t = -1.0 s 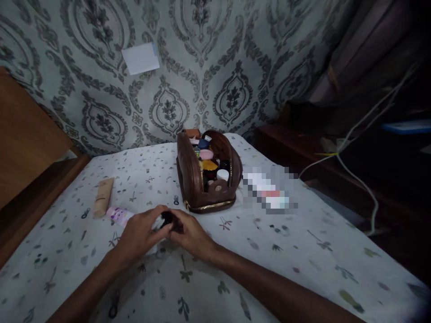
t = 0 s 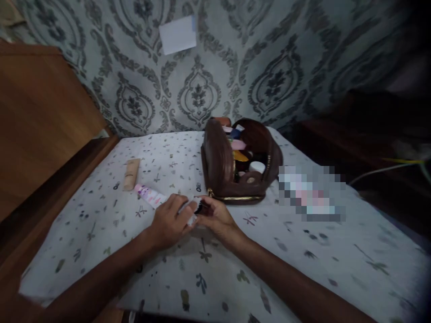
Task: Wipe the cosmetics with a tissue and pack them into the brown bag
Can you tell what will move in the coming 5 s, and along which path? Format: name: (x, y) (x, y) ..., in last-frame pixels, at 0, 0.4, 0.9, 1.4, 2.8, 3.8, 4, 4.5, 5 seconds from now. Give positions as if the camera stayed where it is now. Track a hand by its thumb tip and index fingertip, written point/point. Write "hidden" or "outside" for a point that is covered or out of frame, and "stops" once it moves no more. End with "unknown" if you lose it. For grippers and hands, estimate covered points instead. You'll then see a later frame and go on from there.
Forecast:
white tissue: (189, 213) (190, 200) (188, 203) (190, 199) (180, 220) (190, 225) (191, 226) (197, 203) (207, 180)
small jar with black lid: (201, 208) (197, 212) (194, 209) (197, 209) (192, 201) (245, 162) (242, 163) stops
left hand: (195, 215)/(196, 205) (198, 225)/(197, 195) (193, 218)/(196, 192) (187, 215)/(200, 206) (194, 212)/(193, 202) (198, 217)/(193, 215) (199, 218)/(194, 218) (209, 195)/(202, 195) (223, 175)/(214, 160)
right hand: (188, 218)/(191, 204) (189, 217)/(191, 201) (196, 207)/(195, 204) (197, 202)/(195, 196) (193, 209)/(192, 193) (242, 166)/(241, 154) (239, 167)/(236, 156) (241, 170)/(237, 155) (239, 168)/(233, 150)

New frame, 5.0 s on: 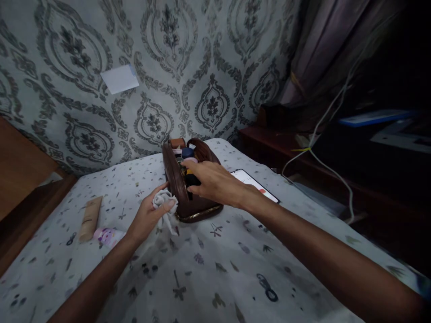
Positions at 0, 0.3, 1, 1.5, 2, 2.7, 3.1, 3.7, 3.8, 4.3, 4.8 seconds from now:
white tissue: (166, 205) (168, 206) (169, 208) (168, 211) (180, 230) (198, 226) (159, 241) hidden hidden hidden hidden
white and pink tube: (110, 237) (110, 237) (110, 237) (110, 237) (110, 237) (110, 237) (110, 237) (123, 239) (123, 238) (134, 258) (139, 248)
left hand: (175, 197)/(171, 182) (178, 199)/(174, 182) (179, 200)/(174, 181) (175, 204)/(169, 183) (183, 231)/(189, 208) (195, 223)/(197, 197) (159, 239)/(164, 220) (121, 229)/(118, 230) (121, 227)/(117, 230) (134, 230)/(133, 239) (135, 228)/(137, 232)
right hand: (190, 187)/(182, 171) (193, 187)/(176, 166) (193, 187)/(178, 172) (203, 175)/(186, 165) (214, 204)/(203, 209) (217, 208)/(203, 203) (209, 214)/(194, 205) (142, 260)/(131, 249) (141, 259)/(133, 245) (130, 260)/(139, 264) (136, 248)/(142, 253)

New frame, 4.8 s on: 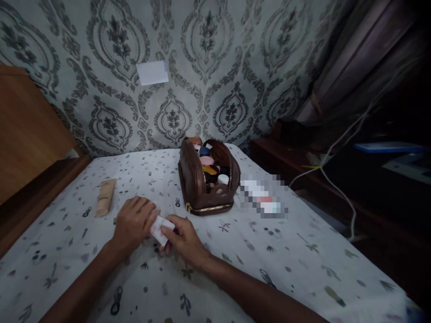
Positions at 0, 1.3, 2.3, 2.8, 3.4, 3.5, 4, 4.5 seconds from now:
white tissue: hidden hidden (129, 206) (143, 220) (146, 229) (146, 227) (153, 240) (148, 235)
white and pink tube: (158, 227) (149, 222) (149, 220) (151, 203) (150, 212) stops
left hand: (156, 209)/(155, 214) (154, 220)/(144, 218) (133, 212)/(141, 199) (153, 209)/(153, 209) (152, 215)/(154, 217) (153, 216)/(154, 219) (160, 241)/(164, 222) (156, 226)/(161, 219)
right hand: (157, 226)/(159, 232) (159, 222)/(156, 216) (164, 214)/(169, 214) (167, 207)/(167, 207) (162, 219)/(169, 218) (162, 218)/(169, 218) (155, 231)/(166, 223) (153, 233)/(165, 226)

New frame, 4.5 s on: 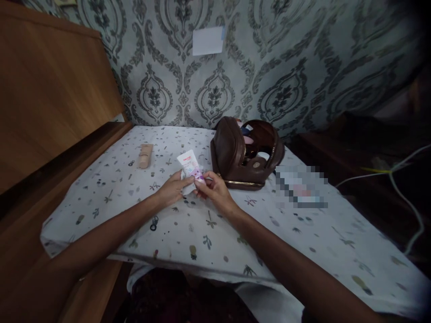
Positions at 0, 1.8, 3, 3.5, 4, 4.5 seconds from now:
white tissue: (187, 184) hidden hidden (160, 167) (157, 163) (153, 159)
white and pink tube: (192, 168) (188, 175) (185, 178) (176, 182) (181, 178) (199, 166)
right hand: (195, 181)/(201, 183) (192, 187)/(192, 186) (192, 183)/(187, 181) (184, 194)/(180, 189) (187, 191)/(185, 187) (208, 181)/(205, 175)

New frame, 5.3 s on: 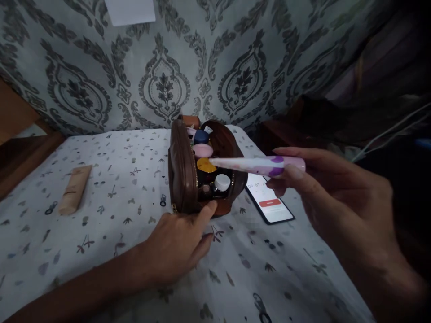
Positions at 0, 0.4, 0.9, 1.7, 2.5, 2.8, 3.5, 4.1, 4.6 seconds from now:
white tissue: hidden hidden hidden hidden hidden hidden (60, 208) (71, 197) (111, 246)
white and pink tube: (257, 165) (265, 164) (229, 187) (215, 187) (214, 189) stops
beige tube: (75, 189) (75, 189) (75, 189) (75, 189) (75, 189) (75, 189) (75, 189) (85, 185) (130, 206)
left hand: (207, 232)/(214, 205) (210, 231)/(216, 204) (212, 234)/(217, 207) (211, 234)/(217, 204) (199, 239)/(208, 213) (107, 201)/(111, 194) (51, 194)/(57, 191) (80, 200)/(69, 189) (122, 258)/(120, 221)
right hand: (280, 163)/(275, 151) (287, 156)/(278, 149) (231, 184)/(223, 181) (209, 190)/(220, 186) (207, 194)/(212, 187) (227, 194)/(223, 198) (212, 212)/(212, 198) (114, 267)/(117, 250) (109, 239)/(113, 237)

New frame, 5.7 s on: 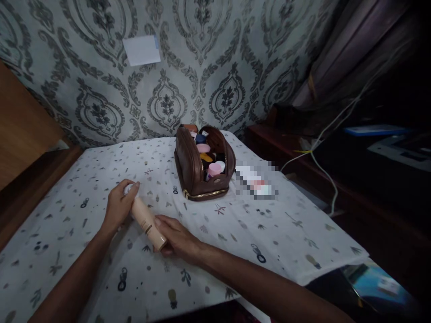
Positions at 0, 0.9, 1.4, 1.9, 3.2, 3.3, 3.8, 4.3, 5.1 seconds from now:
white tissue: (128, 189) (166, 207) (123, 198) (126, 194) (163, 221) (158, 218) (119, 187) (132, 194) (122, 190)
beige tube: (147, 223) (147, 212) (144, 218) (146, 219) (150, 190) (143, 192) (144, 220) (145, 219) (143, 213)
left hand: (139, 183)/(137, 188) (158, 203)/(166, 204) (123, 182)/(126, 191) (125, 189)/(131, 184) (171, 228)/(169, 202) (167, 222)/(166, 197) (124, 184)/(121, 178) (120, 187)/(126, 173) (120, 185)/(118, 176)
right hand: (153, 218)/(147, 227) (153, 219)/(157, 216) (146, 230)/(146, 219) (147, 226)/(145, 224) (158, 212)/(159, 210) (153, 218)/(154, 216) (147, 225)/(143, 219) (148, 230)/(144, 218) (146, 231)/(139, 220)

